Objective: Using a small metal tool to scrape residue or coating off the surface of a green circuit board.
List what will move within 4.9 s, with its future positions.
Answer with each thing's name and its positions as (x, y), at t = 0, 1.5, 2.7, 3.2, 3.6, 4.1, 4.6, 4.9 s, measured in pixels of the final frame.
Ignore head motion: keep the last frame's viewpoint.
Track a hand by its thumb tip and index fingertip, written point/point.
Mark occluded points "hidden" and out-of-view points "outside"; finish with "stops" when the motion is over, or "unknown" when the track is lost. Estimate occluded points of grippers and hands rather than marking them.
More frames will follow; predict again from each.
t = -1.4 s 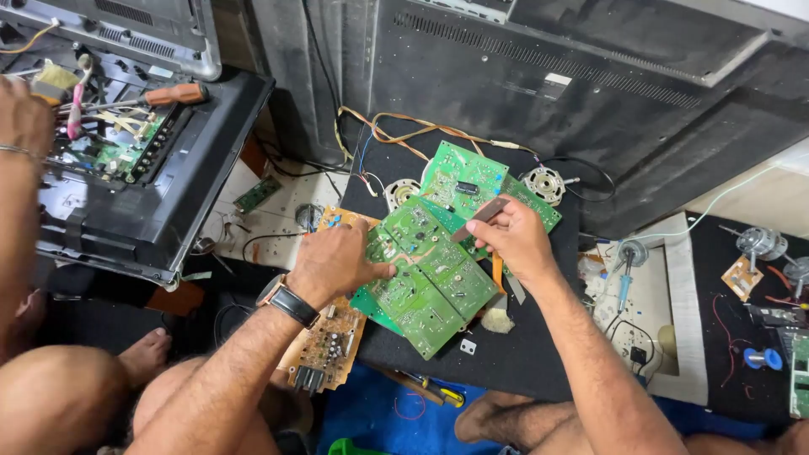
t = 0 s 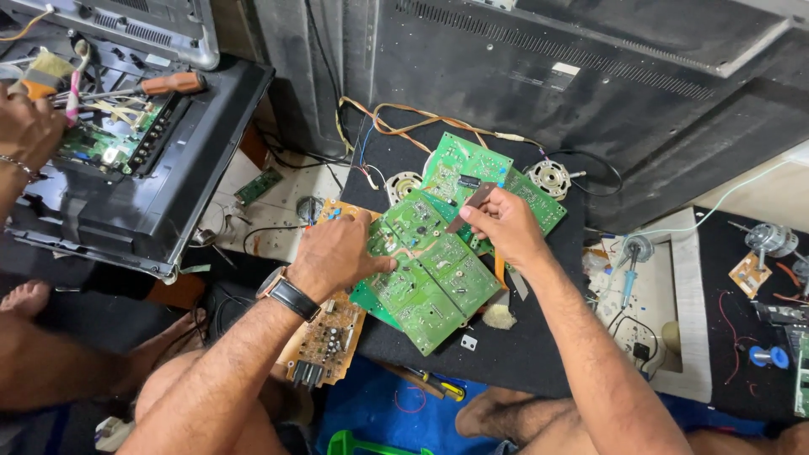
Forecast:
large green circuit board: (427, 273) (411, 267) (406, 268) stops
flat metal scraper blade: (470, 207) (467, 224) (459, 228) stops
left hand: (398, 263)/(358, 234) (375, 223)/(357, 206) (367, 232)/(350, 210) (369, 232)/(352, 209) (366, 230)/(350, 208) (367, 234)/(347, 208) stops
right hand: (463, 211)/(466, 207) (462, 232)/(466, 229) (457, 237)/(455, 226) stops

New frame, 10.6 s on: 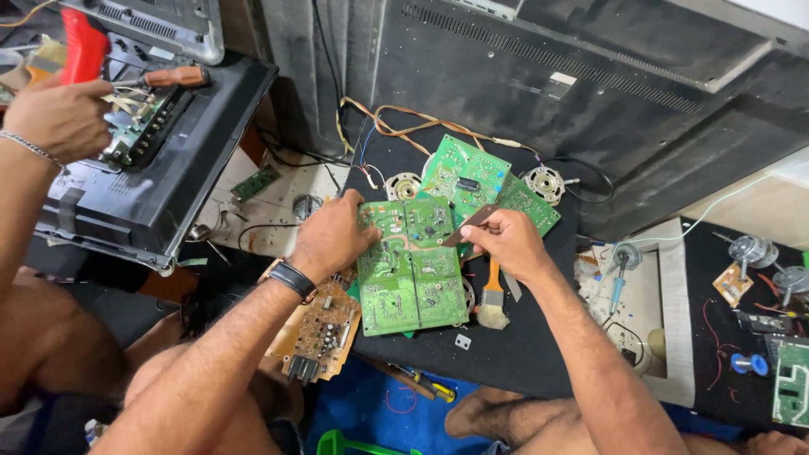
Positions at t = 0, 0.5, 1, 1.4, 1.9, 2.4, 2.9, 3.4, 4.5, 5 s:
flat metal scraper blade: (469, 225) (465, 229) (467, 229) (470, 228) (471, 226) (467, 229) (467, 228) (466, 229) (463, 228) (488, 249)
left hand: (375, 234)/(355, 206) (379, 236)/(356, 207) (378, 236)/(357, 207) (377, 235)/(358, 206) (377, 234)/(357, 206) (379, 234)/(358, 206) (377, 234)/(357, 206) (377, 234)/(357, 205) (376, 235)/(358, 206) (381, 238)/(375, 203)
right hand: (465, 234)/(464, 230) (462, 235)/(460, 230) (464, 238)/(462, 232) (467, 236)/(466, 230) (467, 236)/(465, 232) (463, 236)/(463, 233) (460, 237)/(462, 237) (462, 236)/(462, 235) (453, 238)/(458, 241) (484, 256)/(478, 251)

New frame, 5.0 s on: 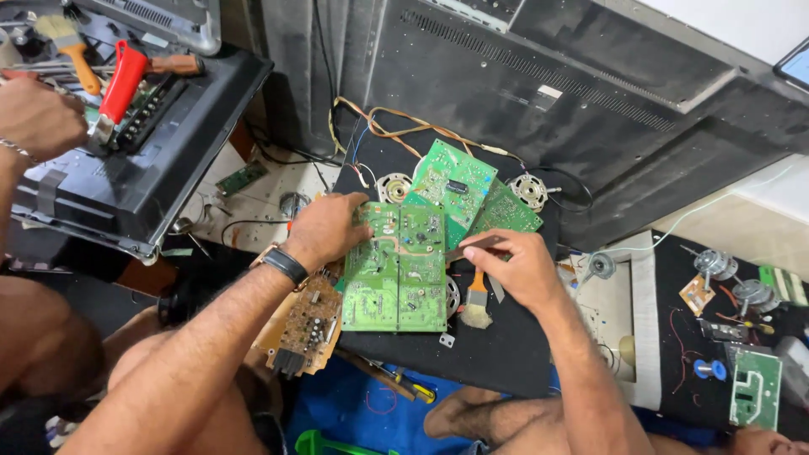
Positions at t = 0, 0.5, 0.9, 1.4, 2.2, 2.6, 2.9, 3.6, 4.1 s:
large green circuit board: (396, 267) (392, 266) (393, 266) (382, 257) (381, 259) (378, 258) (375, 260) (379, 268) (384, 273)
flat metal scraper blade: (473, 248) (456, 287) (453, 291) (467, 267) (456, 266) (454, 267) (448, 267) (445, 287) (444, 301)
left hand: (368, 235)/(363, 200) (367, 227)/(355, 196) (368, 230)/(364, 196) (365, 216)/(358, 180) (371, 207)/(360, 205) (377, 201)/(377, 213) (379, 199)/(381, 212) (379, 214)/(376, 203) (384, 285)/(382, 220)
right hand: (469, 255)/(463, 250) (448, 281)/(441, 277) (444, 283)/(438, 278) (462, 269)/(451, 259) (445, 272)/(434, 259) (448, 274)/(437, 261) (446, 277)/(434, 262) (442, 299)/(437, 286) (435, 303)/(426, 300)

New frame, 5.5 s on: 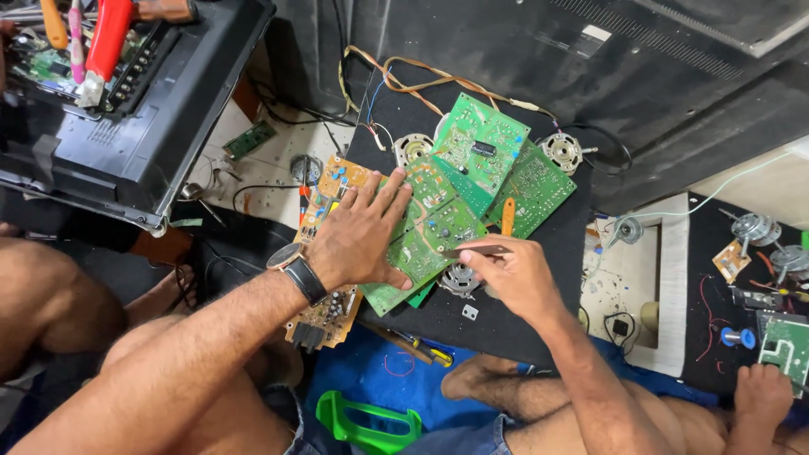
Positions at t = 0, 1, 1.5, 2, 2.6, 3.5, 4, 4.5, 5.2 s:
flat metal scraper blade: (474, 250) (485, 255) (486, 269) (485, 271) (483, 268) stops
right hand: (469, 261)/(460, 251) (473, 264)/(465, 257) (479, 276)/(468, 265) (469, 273)/(459, 268) (472, 266)/(462, 270) (465, 267)/(455, 276) (469, 266)/(457, 275) stops

